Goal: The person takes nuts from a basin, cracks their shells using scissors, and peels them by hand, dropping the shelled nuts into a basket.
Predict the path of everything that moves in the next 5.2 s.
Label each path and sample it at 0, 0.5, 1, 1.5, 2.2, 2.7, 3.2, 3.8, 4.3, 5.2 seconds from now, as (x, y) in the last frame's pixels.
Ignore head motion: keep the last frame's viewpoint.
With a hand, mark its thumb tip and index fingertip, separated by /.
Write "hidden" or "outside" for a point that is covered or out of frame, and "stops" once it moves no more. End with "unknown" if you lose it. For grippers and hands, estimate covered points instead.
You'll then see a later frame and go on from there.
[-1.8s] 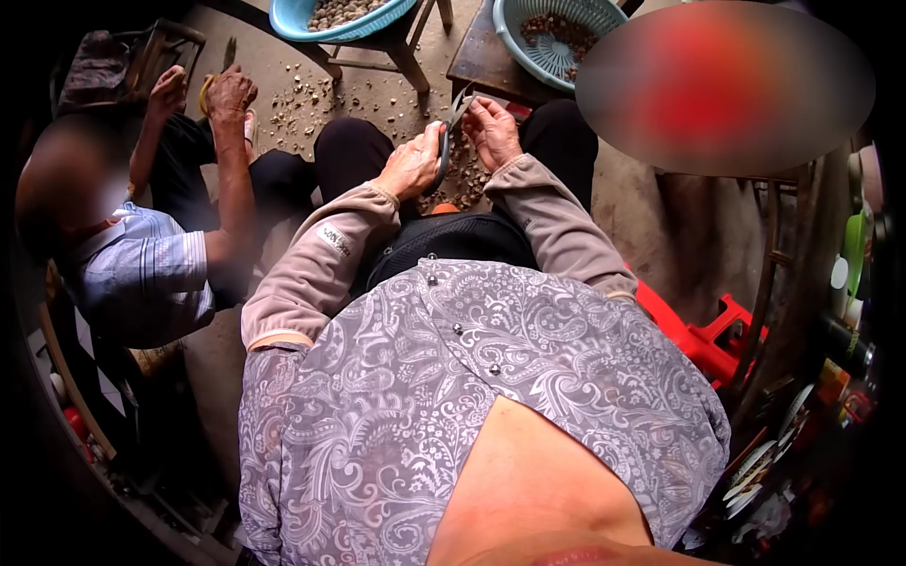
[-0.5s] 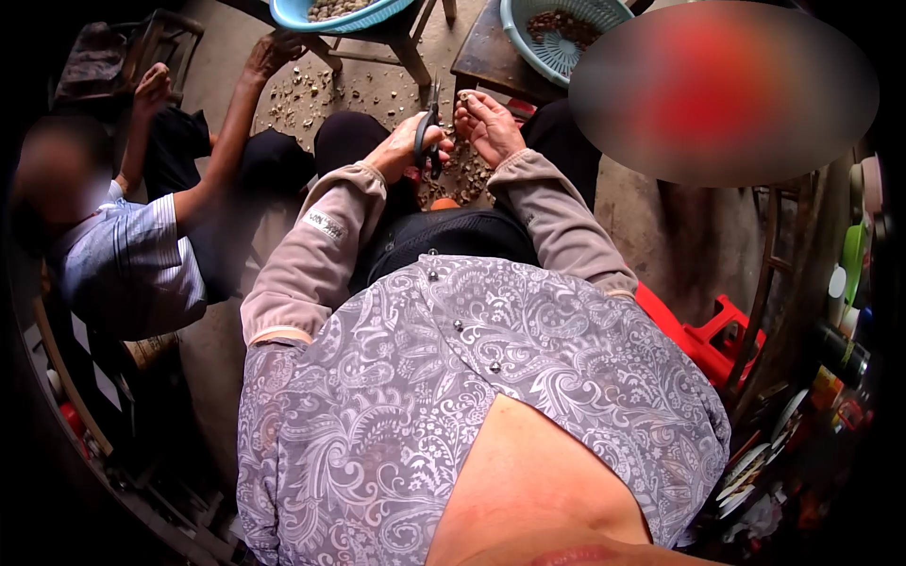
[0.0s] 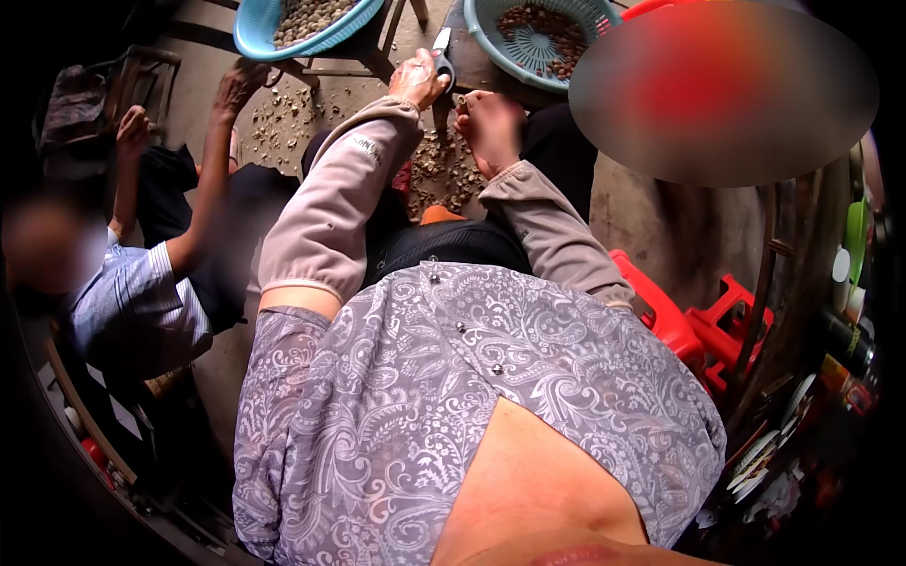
small nut: (462, 100) (452, 97) (428, 107) (421, 121) hidden hidden hidden hidden hidden hidden
small nut: hidden hidden hidden hidden hidden hidden hidden hidden (429, 115) (474, 98)
left hand: (446, 74)/(424, 61) (449, 94)/(447, 99) (427, 108)/(426, 111) (419, 124)/(420, 130) (310, 6)/outside (319, 19)/(325, 15) (304, 9)/(306, 7) (411, 91)/(419, 83) (430, 112)/(429, 112) (447, 74)/(432, 57)
right hand: (472, 97)/(469, 97) (453, 97)/(456, 94) (434, 107)/(434, 108) (431, 115)/(432, 120) (420, 149)/(426, 132) (419, 145)/(421, 131) (420, 141)/(422, 129) (447, 87)/(407, 102) (455, 105)/(434, 117) (477, 98)/(478, 92)

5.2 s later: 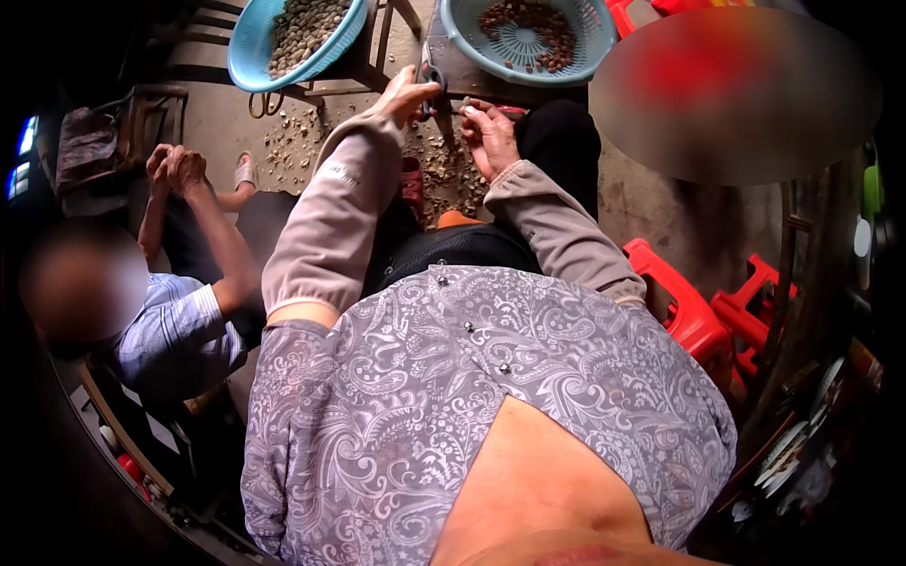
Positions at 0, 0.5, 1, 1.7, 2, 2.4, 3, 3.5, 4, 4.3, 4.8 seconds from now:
black-handled scissors: (429, 79) (422, 157) (423, 154) (418, 155) (420, 157) (418, 158) (419, 153) (419, 153) (381, 137) (382, 139) (392, 138)
small nut: (466, 109) (430, 122) (427, 127) (424, 127) (425, 133) (421, 136) (424, 128) (426, 131) (411, 138) (410, 145) (410, 153)
left hand: (437, 88)/(422, 72) (428, 180)/(412, 149) (423, 178)/(412, 147) (423, 175)/(409, 146) (422, 182)/(408, 153) (423, 182)/(418, 165) (424, 179)/(408, 148) (420, 178)/(410, 154) (402, 144)/(386, 122) (404, 147)/(389, 125) (403, 151)/(389, 129)
right hand: (468, 109)/(469, 102) (435, 123)/(435, 116) (428, 128)/(429, 125) (429, 129)/(427, 123) (427, 134)/(428, 131) (425, 136)/(426, 131) (430, 125)/(426, 127) (432, 127)/(429, 130) (424, 131)/(420, 133) (416, 141)/(416, 144) (412, 152)/(417, 155)

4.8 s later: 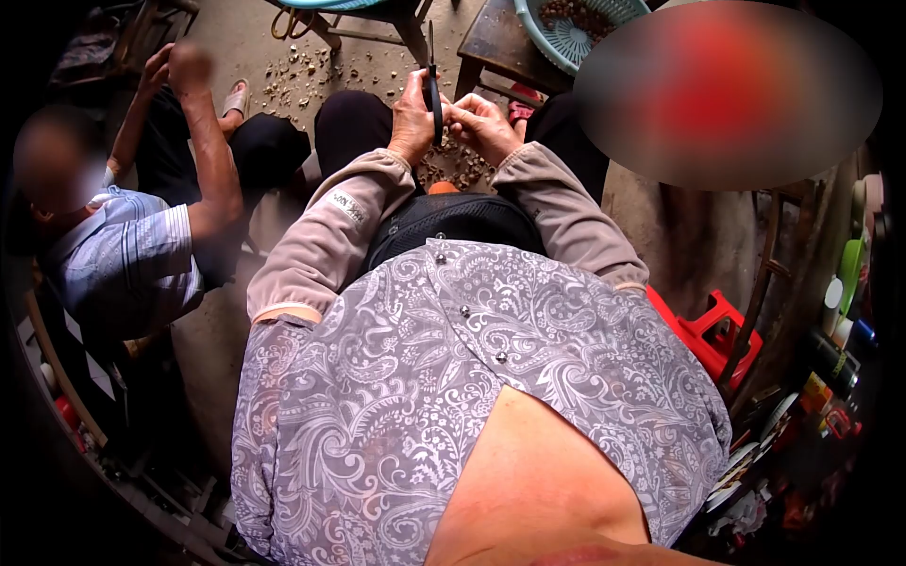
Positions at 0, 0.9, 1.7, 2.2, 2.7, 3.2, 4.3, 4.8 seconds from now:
black-handled scissors: (433, 88) (432, 81) (439, 85) (428, 94) (430, 90) (431, 33) (471, 106) (464, 103)
small nut: (449, 108) (454, 103) (465, 98) (461, 100) (460, 96) hidden hidden hidden
left hand: (443, 103)/(434, 77) (452, 93)/(439, 66) (459, 101)/(448, 75) (451, 98)/(447, 83) (456, 99)/(444, 77) (467, 38)/(446, 22) (456, 117)/(456, 94) (461, 125)/(451, 85)
right hand: (452, 106)/(454, 111) (465, 95)/(459, 99) (469, 92)/(465, 106) (463, 94)/(470, 99) (463, 93)/(471, 100) (477, 91)/(471, 102) (494, 75)/(492, 79) (489, 74)/(487, 73)

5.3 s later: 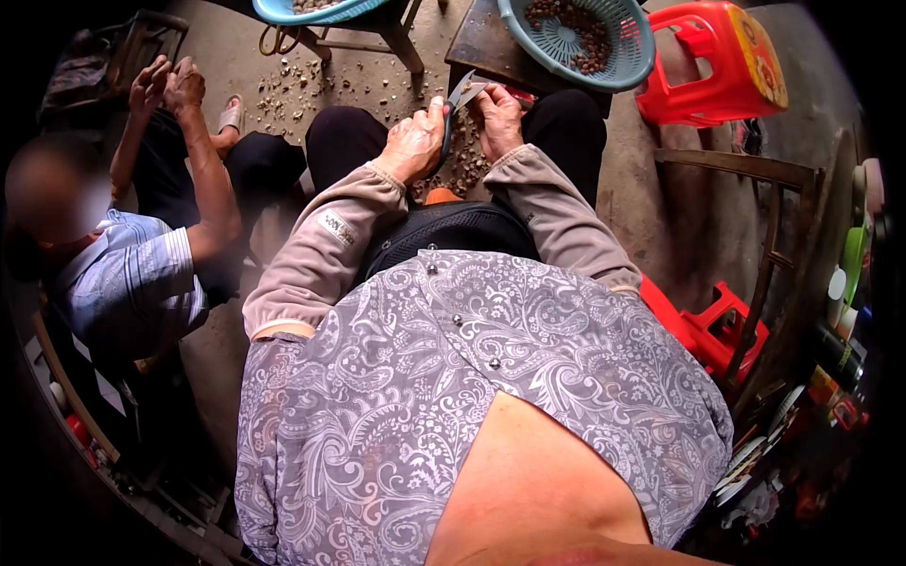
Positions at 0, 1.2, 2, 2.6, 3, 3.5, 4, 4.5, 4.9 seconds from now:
black-handled scissors: (452, 112) (417, 92) (410, 101) (406, 96) (410, 102) (400, 75) (444, 29) (427, 124) (440, 121)
small nut: (478, 91) (441, 103) (437, 109) (442, 102) (443, 103) (434, 84) hidden hidden hidden
left hand: (441, 122)/(436, 101) (442, 104)/(429, 79) (437, 107)/(422, 88) (435, 103)/(420, 82) (433, 102)/(429, 90) (431, 79)/(418, 67) (474, 27)/(457, 12) (435, 138)/(427, 104) (434, 137)/(430, 102)
right hand: (475, 85)/(474, 88) (452, 100)/(447, 101) (445, 106)/(442, 102) (448, 106)/(446, 101) (448, 106)/(449, 99) (464, 100)/(464, 95) (467, 101)/(455, 97) (473, 87)/(464, 78) (466, 88)/(462, 78)

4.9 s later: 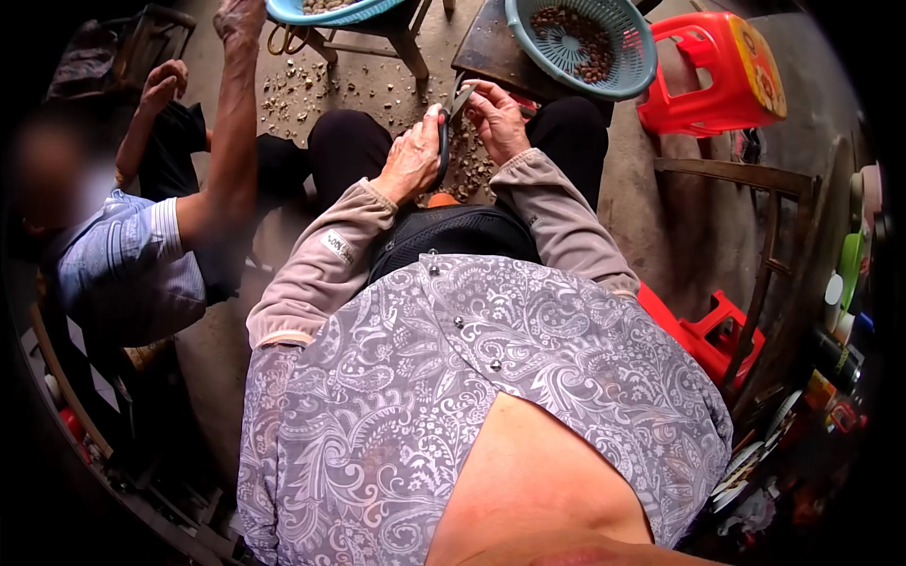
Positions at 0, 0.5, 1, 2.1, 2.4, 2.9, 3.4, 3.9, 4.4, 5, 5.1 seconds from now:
black-handled scissors: (447, 125) (446, 123) (447, 123) (443, 133) (437, 137) (437, 135) (496, 40) (487, 45) stops
small nut: (467, 91) (462, 97) (458, 99) (456, 96) (457, 94) (461, 94) (496, 85) (468, 92) (459, 96) (468, 98) (468, 97)
left hand: (440, 140)/(437, 106) (433, 144)/(434, 115) (443, 147)/(437, 120) (446, 151)/(439, 118) (450, 152)/(451, 134) (450, 139)/(458, 133) (493, 50)/(483, 32) (467, 81)/(465, 96) (442, 87)/(456, 99) (464, 96)/(468, 105) (464, 98)/(468, 105)
right hand: (473, 93)/(469, 83) (466, 100)/(463, 96) (461, 98)/(460, 96) (464, 96)/(461, 93) (467, 94)/(464, 92) (469, 93)/(468, 90) (509, 84)/(502, 84) (475, 93)/(476, 93) (463, 96)/(465, 100) (474, 94)/(473, 102) (474, 94)/(474, 100)

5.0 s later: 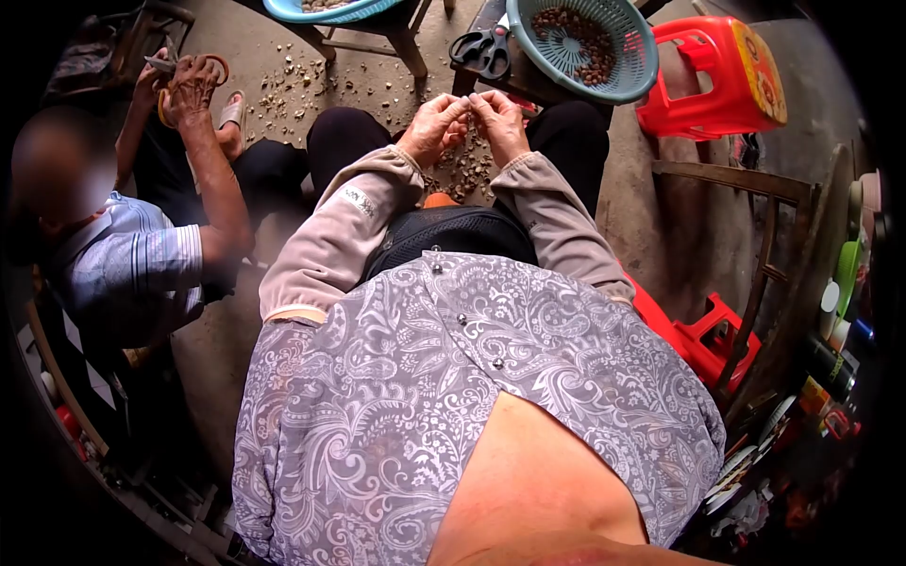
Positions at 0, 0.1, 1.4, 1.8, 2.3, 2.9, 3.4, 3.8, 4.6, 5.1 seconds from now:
left hand: (463, 98)/(467, 107) (463, 100)/(467, 106) (462, 102)/(458, 95) (458, 116)/(453, 109) (449, 99)/(453, 102) (460, 110)/(464, 100) (443, 76)/(441, 75) (462, 80)/(463, 76) (469, 85)/(465, 81) (489, 59)/(486, 28)

